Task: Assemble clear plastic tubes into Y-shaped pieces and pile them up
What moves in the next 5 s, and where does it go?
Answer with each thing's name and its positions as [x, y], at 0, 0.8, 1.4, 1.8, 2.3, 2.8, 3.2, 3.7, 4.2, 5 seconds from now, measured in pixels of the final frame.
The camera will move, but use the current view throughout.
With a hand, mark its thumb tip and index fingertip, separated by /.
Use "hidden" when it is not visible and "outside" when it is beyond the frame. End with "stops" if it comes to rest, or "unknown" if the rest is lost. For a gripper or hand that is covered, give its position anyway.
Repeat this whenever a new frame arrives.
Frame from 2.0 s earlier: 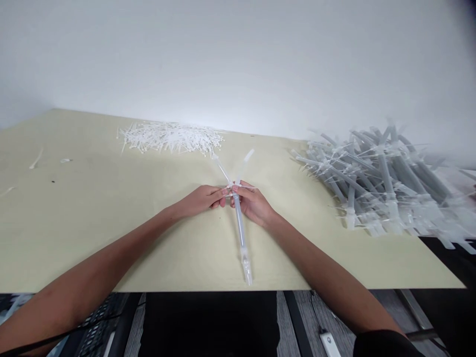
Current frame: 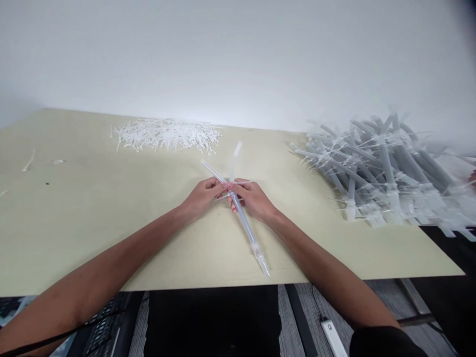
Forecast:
Y-shaped clear plastic tube assembly: [236, 200] [246, 192] [248, 192] [243, 197] [256, 186] [259, 173] [261, 176] [259, 171] [276, 154] [265, 145]
white zip tie: [227, 193] [233, 185] [239, 185] [231, 190] [241, 175] hidden hidden hidden hidden hidden
white zip tie: hidden hidden hidden hidden hidden [223, 183] [249, 205] [238, 206] [231, 195] [218, 178]
left hand: [229, 184]/[222, 193] [214, 169]/[228, 187] [225, 182]/[235, 205] [230, 188]/[224, 205] [217, 167]/[217, 168] [234, 208]/[230, 205] [225, 199]/[245, 194] [236, 207]/[237, 205] [233, 207]/[235, 204] [210, 185]/[210, 184]
right hand: [230, 184]/[227, 192] [243, 174]/[233, 182] [245, 174]/[234, 178] [235, 182]/[235, 186] [253, 171]/[246, 177] [260, 167]/[253, 162] [258, 172]/[256, 169] [258, 172]/[250, 169] [276, 161]/[264, 150] [252, 172]/[247, 168]

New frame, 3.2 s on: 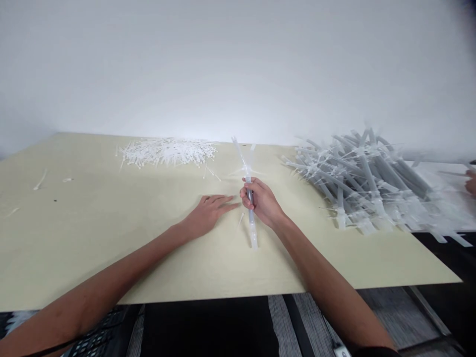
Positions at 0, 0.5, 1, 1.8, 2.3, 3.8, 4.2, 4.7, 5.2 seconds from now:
Y-shaped clear plastic tube assembly: [250, 187] [248, 183] [260, 168] [252, 160] [244, 163] [246, 163] [244, 162] stops
white zip tie: [242, 215] [231, 216] [224, 206] [212, 190] [223, 196] [230, 199] stops
left hand: [219, 210]/[238, 205] [229, 218]/[231, 215] [226, 218]/[229, 214] [205, 197]/[204, 197] [216, 200]/[216, 199] [239, 215]/[233, 197] [228, 204]/[227, 200] [224, 197]/[223, 199] [225, 203]/[228, 203]
right hand: [247, 184]/[245, 181] [247, 184]/[240, 182] [259, 173]/[250, 165] [242, 184]/[238, 180] [234, 188]/[231, 186] [233, 188]/[237, 195] [232, 190]/[236, 194] [232, 189]/[237, 196] [234, 191]/[238, 198]

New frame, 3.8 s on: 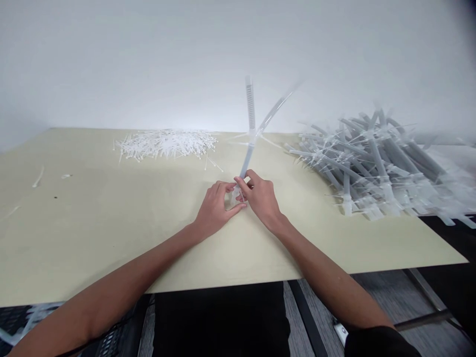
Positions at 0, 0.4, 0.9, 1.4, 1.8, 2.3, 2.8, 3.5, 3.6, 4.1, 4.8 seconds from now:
Y-shaped clear plastic tube assembly: [250, 151] [248, 150] [247, 150] [246, 152] [249, 151] [243, 152] stops
left hand: [245, 206]/[238, 187] [232, 194]/[231, 190] [228, 188]/[227, 189] [229, 194]/[232, 194] [246, 214]/[239, 191] [231, 190]/[231, 191] [232, 191]/[226, 191] [225, 186]/[227, 187] [222, 184]/[227, 186] [226, 189]/[227, 188] [227, 189]/[225, 190]
right hand: [237, 178]/[242, 185] [236, 180]/[240, 185] [236, 179]/[242, 187] [238, 181]/[242, 188] [239, 180]/[243, 188] [235, 182]/[238, 188] [231, 188]/[230, 183] stops

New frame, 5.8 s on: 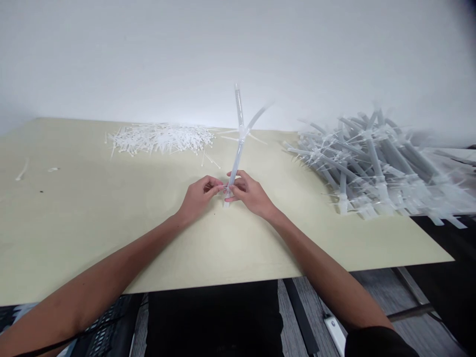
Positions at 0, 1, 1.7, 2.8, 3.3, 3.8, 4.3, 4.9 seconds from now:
left hand: [223, 186]/[221, 188] [223, 186]/[221, 188] [223, 185]/[221, 188] [221, 188]/[226, 187] [223, 188]/[221, 192] [223, 187]/[221, 192] [221, 190]/[218, 193] [216, 187]/[212, 191]

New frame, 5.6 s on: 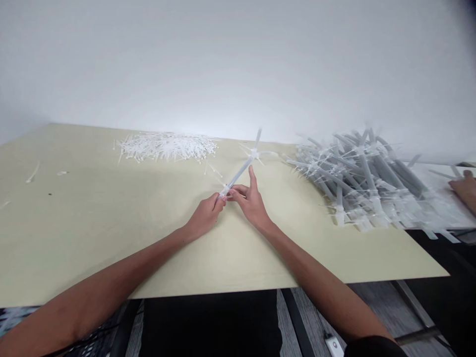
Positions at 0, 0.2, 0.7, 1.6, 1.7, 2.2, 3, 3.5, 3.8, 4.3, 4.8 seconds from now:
right hand: [233, 189]/[244, 168] [231, 193]/[229, 176] [233, 195]/[225, 187] [233, 196]/[225, 187] [234, 196]/[226, 188] [229, 194]/[231, 189] [230, 193]/[223, 186] [230, 195]/[223, 188] [231, 198]/[221, 189] [230, 196]/[224, 184] [231, 197]/[224, 188]

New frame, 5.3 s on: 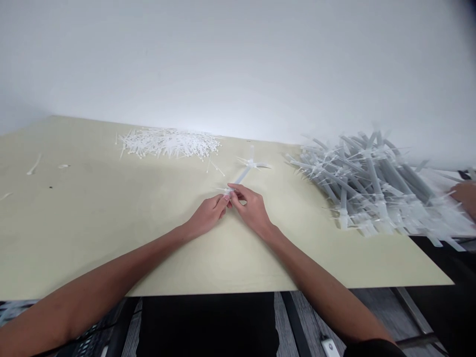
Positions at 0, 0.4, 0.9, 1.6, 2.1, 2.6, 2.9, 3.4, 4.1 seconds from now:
Y-shaped clear plastic tube assembly: [246, 171] [251, 170] [248, 171] [244, 171] [242, 174] [243, 173] [248, 170] [254, 172] [257, 174]
left hand: [228, 195]/[227, 210] [231, 199]/[227, 213] [228, 195]/[227, 212] [227, 194]/[228, 212] [226, 194]/[228, 213] [227, 194]/[229, 212] [229, 197]/[228, 212] [229, 202]/[224, 212] [229, 204]/[226, 211]

